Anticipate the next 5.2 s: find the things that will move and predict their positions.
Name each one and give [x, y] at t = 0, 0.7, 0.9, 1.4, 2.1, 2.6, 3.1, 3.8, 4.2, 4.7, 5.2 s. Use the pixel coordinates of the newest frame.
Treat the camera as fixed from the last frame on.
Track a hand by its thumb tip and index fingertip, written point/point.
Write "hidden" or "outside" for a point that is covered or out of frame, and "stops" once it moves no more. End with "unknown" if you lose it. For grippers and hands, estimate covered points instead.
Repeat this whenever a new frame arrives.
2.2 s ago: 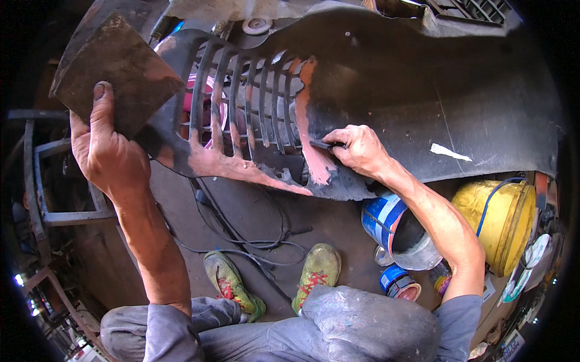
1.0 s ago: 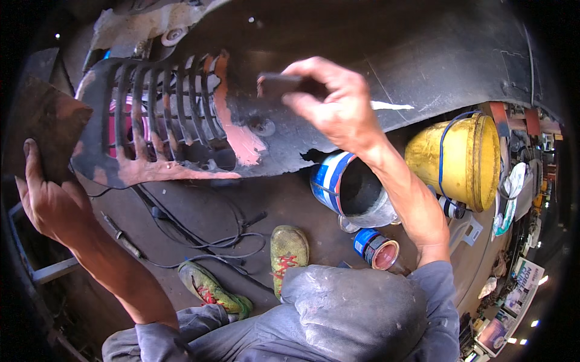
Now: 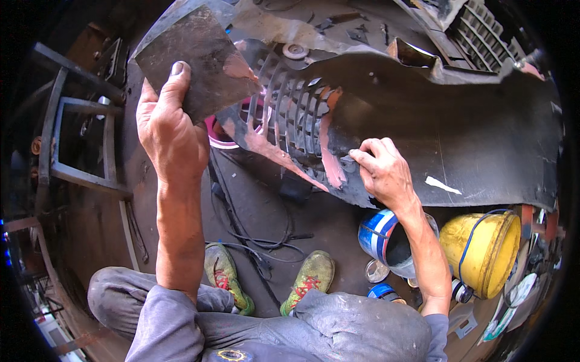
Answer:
pair of square metal putty plates: [197, 63] [212, 82] [211, 86] [213, 83] [329, 90] [189, 62] [175, 68] [117, 52] [119, 38] [111, 38] [108, 40]
small black rubber spreader: [352, 159] [327, 154] [324, 157] [329, 161] [382, 144] [326, 156] [342, 147] hidden hidden hidden hidden
left hand: [175, 69]/[178, 55] [204, 83]/[209, 70] [204, 85]/[209, 71] [202, 80]/[209, 71] [297, 74]/[300, 64] [161, 63]/[163, 58] [148, 69]/[154, 63] [103, 54]/[116, 48] [101, 40]/[118, 30] [93, 43]/[109, 32] [90, 47]/[106, 36]
right hand: [364, 165]/[354, 154] [336, 162]/[328, 154] [335, 166]/[328, 159] [338, 174]/[331, 169] [385, 157]/[384, 137] [332, 162]/[329, 153] [354, 149]/[349, 143] [387, 186]/[384, 177] [392, 190]/[390, 184] stops

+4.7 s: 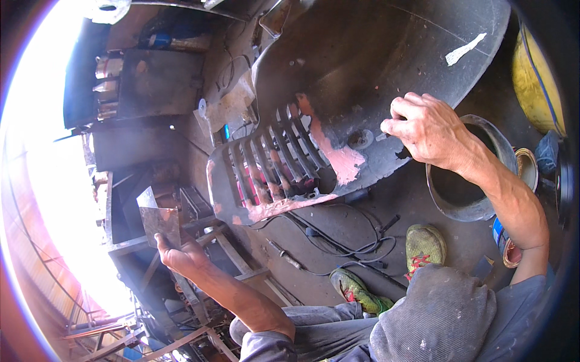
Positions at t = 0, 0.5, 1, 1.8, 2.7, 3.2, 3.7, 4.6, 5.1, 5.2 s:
pair of square metal putty plates: [159, 225] [160, 226] [159, 227] [160, 226] [161, 226] [162, 225] [162, 225] [181, 221] stops
small black rubber spreader: hidden hidden hidden hidden hidden hidden hidden [388, 150] [336, 155] [334, 154]
left hand: [154, 236]/[156, 224] [155, 236]/[157, 225] [154, 237]/[157, 224] [155, 237]/[157, 224] [156, 236]/[159, 223] [156, 235]/[159, 222] [156, 232]/[158, 220] [173, 232]/[177, 220] [175, 234]/[179, 223] [174, 235]/[178, 224]
right hand: [401, 130]/[393, 128] [401, 131]/[392, 128] [401, 132]/[391, 130] [400, 132]/[393, 132] [403, 135]/[392, 131] [403, 136]/[391, 133] [403, 139]/[392, 134] [394, 147]/[381, 140] [345, 153]/[338, 149] [344, 152]/[338, 148]

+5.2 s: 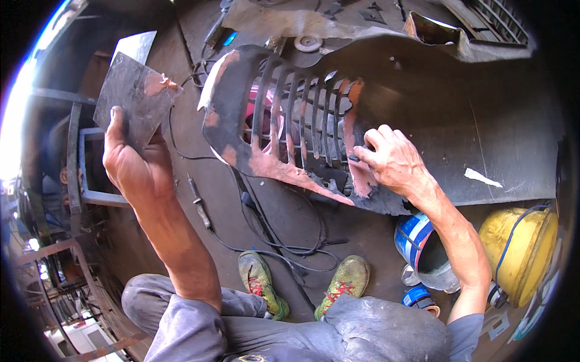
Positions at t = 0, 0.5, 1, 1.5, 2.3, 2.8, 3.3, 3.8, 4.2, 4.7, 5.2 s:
pair of square metal putty plates: [136, 100] [137, 104] [262, 116] [199, 105] [192, 113] [191, 114] [191, 122] [192, 124] [191, 125] [223, 122] [323, 135]
small black rubber spreader: [355, 157] [361, 157] [390, 140] [364, 150] [363, 164] [362, 168] [358, 155] [355, 140] [358, 155] [382, 142] [404, 169]
left hand: [108, 113]/[121, 100] [110, 119]/[121, 106] [253, 128]/[250, 85] [197, 105]/[197, 76] [178, 116]/[180, 94] [174, 114]/[174, 92] [173, 113]/[167, 84] [169, 112]/[165, 86] [168, 113]/[166, 86] [220, 122]/[218, 93] [308, 136]/[310, 115]
right hand: [366, 164]/[363, 155] [372, 162]/[365, 154] [403, 155]/[395, 133] [379, 156]/[368, 144] [373, 167]/[368, 158] [371, 172]/[367, 164] [376, 167]/[363, 157] [373, 148]/[359, 137] [376, 157]/[358, 151] [391, 153]/[382, 137] [399, 175]/[406, 159]

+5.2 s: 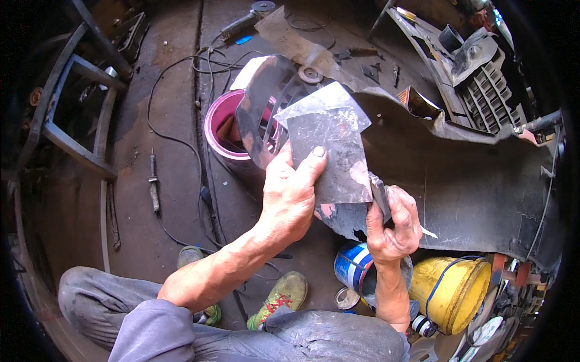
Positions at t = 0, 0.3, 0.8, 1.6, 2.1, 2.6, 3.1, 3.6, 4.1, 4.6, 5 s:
pair of square metal putty plates: [330, 154] [338, 151] [249, 89] [237, 104] [236, 104] [237, 106] [238, 104] [227, 94] [231, 98] [234, 101] [234, 102]
small black rubber spreader: [380, 195] [388, 193] [341, 185] [336, 184] [326, 179] [327, 173] [330, 183] [330, 192] [327, 184] [328, 177] [324, 177]
left hand: [321, 151]/[322, 135] [333, 146]/[334, 126] [245, 85]/[250, 67] [227, 83]/[226, 53] [226, 82]/[226, 53] [226, 83]/[230, 55] [218, 87]/[221, 61] [207, 93]/[196, 72] [209, 97]/[203, 75] [211, 100]/[205, 77] [213, 104]/[206, 77]
right hand: [372, 200]/[385, 188] [390, 205]/[394, 191] [352, 192]/[349, 180] [349, 193]/[341, 181] [339, 188]/[329, 179] [339, 182]/[331, 172] [341, 191]/[333, 182] [341, 196]/[334, 188] [335, 189]/[331, 181] [341, 185]/[334, 174] [334, 183]/[326, 174]

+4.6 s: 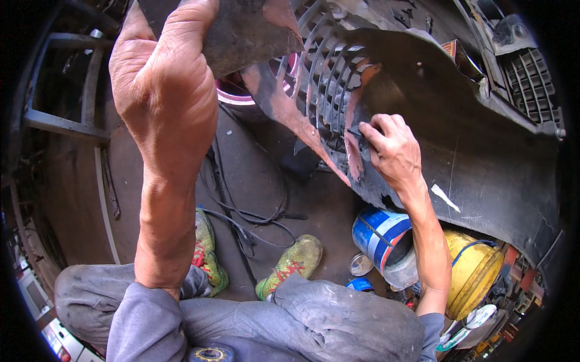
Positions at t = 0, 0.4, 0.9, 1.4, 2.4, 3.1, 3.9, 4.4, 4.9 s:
pair of square metal putty plates: [231, 22] [231, 22] [232, 22] [212, 20] [202, 5] [197, 3] [200, 5] [204, 5] [203, 1]
small black rubber spreader: [357, 130] [352, 129] [356, 148] [351, 163] [355, 148] [368, 173] [348, 146] [347, 128] [366, 115]
left hand: [193, 23]/outside [197, 27]/outside [198, 30]/outside [197, 27]/outside [186, 27]/outside [193, 45]/outside [189, 32]/outside [189, 23]/outside [191, 25]/outside
right hand: [372, 141]/[365, 128] [364, 138]/[354, 126] [369, 157]/[363, 142] [372, 166]/[364, 154] [369, 149]/[364, 137] [378, 177]/[372, 169] [354, 145]/[351, 141] [352, 127]/[352, 125] [369, 109]/[369, 108]

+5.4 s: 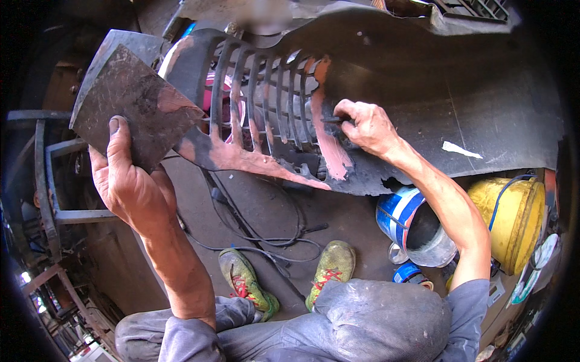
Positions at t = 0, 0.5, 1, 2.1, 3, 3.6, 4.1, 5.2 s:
pair of square metal putty plates: [136, 106] [137, 106] [136, 106] [256, 129] [364, 284] [330, 226] [344, 230] [344, 230]
small black rubber spreader: [333, 119] [343, 158] [360, 172] [426, 180] [365, 133] [344, 122] [343, 128] [336, 136]
left hand: [113, 123]/[109, 108] [146, 142]/[107, 117] [148, 141]/[120, 110] [324, 115]/[317, 51] [313, 248]/[339, 182] [316, 221]/[318, 212] [305, 170]/[328, 155] [299, 162]/[327, 143]
right hand: [346, 124]/[338, 113] [359, 158]/[350, 155] [378, 171]/[365, 161] [434, 188]/[447, 190] [379, 138]/[367, 126] [358, 130]/[347, 119] [355, 132]/[345, 122] [348, 139]/[336, 131]

